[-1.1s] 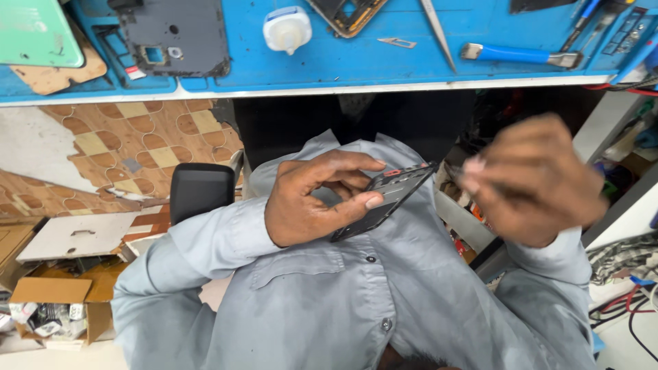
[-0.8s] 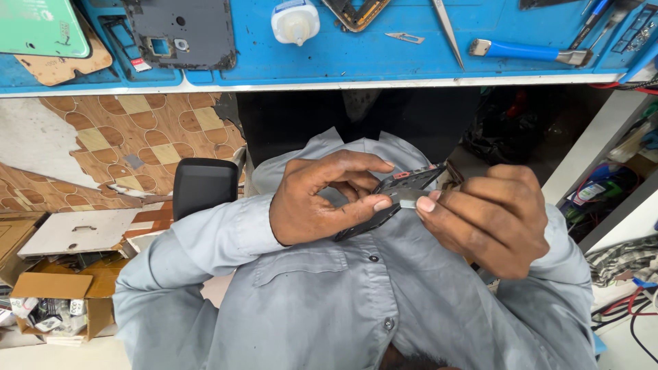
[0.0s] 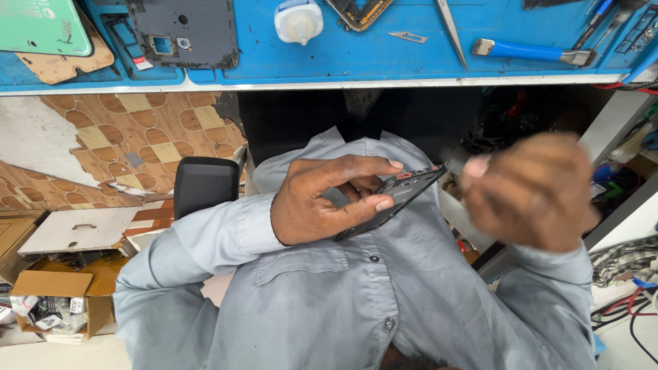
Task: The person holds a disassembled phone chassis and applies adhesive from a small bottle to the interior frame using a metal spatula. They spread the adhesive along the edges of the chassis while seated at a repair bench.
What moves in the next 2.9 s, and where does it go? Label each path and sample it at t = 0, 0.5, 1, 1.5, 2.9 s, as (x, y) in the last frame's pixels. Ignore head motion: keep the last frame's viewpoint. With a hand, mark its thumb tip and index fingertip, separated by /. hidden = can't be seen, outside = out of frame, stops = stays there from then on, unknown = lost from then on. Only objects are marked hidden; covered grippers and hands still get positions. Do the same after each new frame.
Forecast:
thin metal spatula blade: (456, 164) (458, 95) (406, 180) (407, 183) (424, 193)
left hand: (384, 202)/(394, 168) (381, 200)/(386, 168) (384, 201)/(388, 170) (384, 203)/(389, 171) (379, 216)/(384, 186)
right hand: (470, 165)/(482, 166) (478, 100)/(490, 94) (412, 182)/(423, 176) (415, 185)/(425, 180) (428, 190)/(440, 186)

